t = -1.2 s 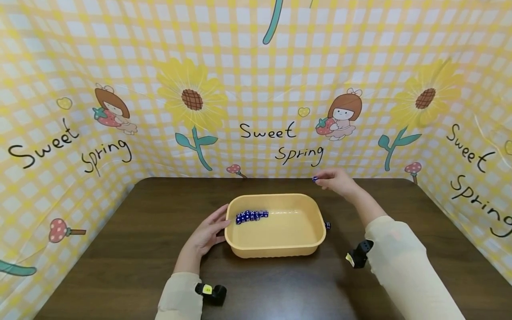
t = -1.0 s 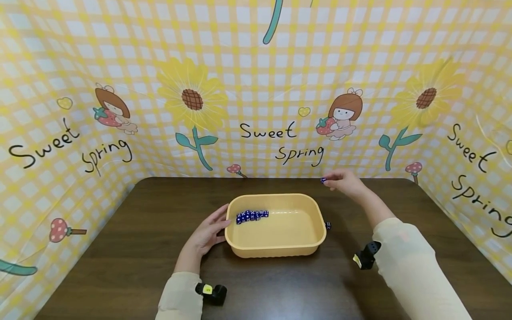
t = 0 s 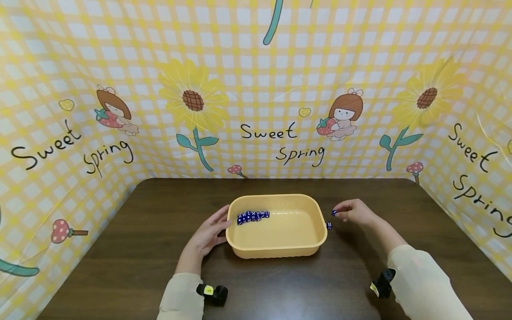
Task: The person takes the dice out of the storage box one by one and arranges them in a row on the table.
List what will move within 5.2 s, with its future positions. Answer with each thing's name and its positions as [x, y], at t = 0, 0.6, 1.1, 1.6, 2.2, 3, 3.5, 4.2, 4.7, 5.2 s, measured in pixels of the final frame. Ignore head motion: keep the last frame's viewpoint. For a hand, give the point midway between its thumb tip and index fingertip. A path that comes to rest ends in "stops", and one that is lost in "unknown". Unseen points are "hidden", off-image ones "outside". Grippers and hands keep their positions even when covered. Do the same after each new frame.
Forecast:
blue die with white pips: [334, 212] [334, 223] stops
right hand: [325, 213] [326, 222] [324, 223] [324, 225] [323, 222] [332, 203] [324, 187] [294, 180] [272, 191] [260, 199]

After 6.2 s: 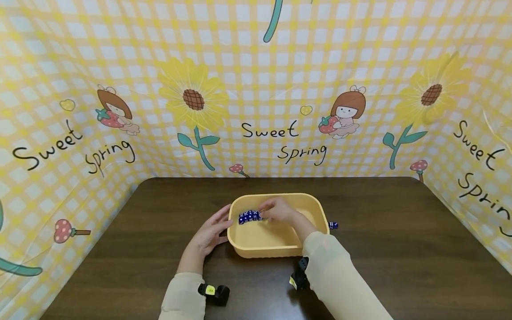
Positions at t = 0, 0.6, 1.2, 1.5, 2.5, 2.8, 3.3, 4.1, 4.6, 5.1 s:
blue die with white pips: [260, 218] [260, 218] [261, 216] [261, 217] [260, 218] [261, 218] [270, 210] [293, 195] [316, 188] [333, 194]
right hand: [251, 212] [251, 215] [250, 216] [251, 217] [252, 222] [252, 219] [261, 211] [283, 196] [305, 188] [322, 195]

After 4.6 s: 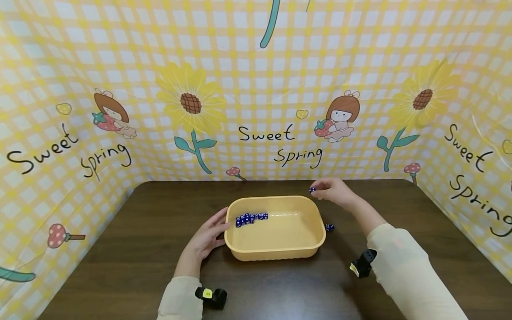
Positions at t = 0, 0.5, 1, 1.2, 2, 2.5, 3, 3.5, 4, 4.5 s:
blue die with white pips: [312, 190] [329, 196] [339, 209] [339, 215] [337, 225] stops
right hand: [302, 191] [318, 197] [328, 210] [329, 215] [328, 225] [326, 226] [327, 225] [334, 217] [335, 202] [333, 185]

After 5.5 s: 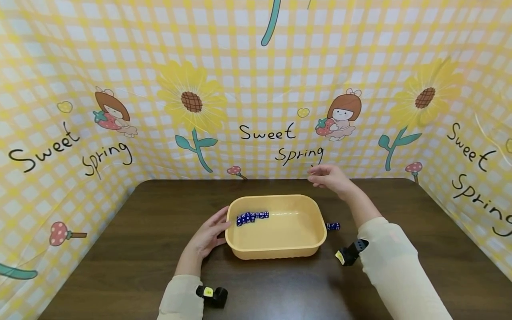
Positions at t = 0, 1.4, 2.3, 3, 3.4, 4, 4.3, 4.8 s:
right hand: [298, 175] [258, 201] [257, 211] [257, 215] stops

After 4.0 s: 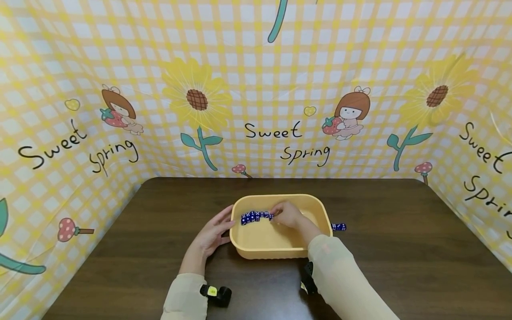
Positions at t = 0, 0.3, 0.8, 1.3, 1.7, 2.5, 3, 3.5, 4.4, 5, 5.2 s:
blue die with white pips: [271, 216] [271, 216] [271, 215] [269, 210] [273, 202] [316, 190] [341, 199] [351, 216] [349, 226] stops
right hand: [261, 217] [263, 218] [260, 216] [261, 212] [264, 203] [306, 190] [331, 199] [341, 215] [340, 226] stops

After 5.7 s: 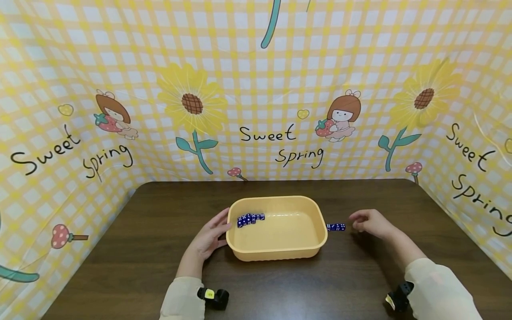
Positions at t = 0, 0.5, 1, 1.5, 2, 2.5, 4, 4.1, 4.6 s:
right hand: [342, 221] [350, 205] [343, 189] [331, 178] [311, 174] [290, 177] [255, 205] [254, 207] [253, 212]

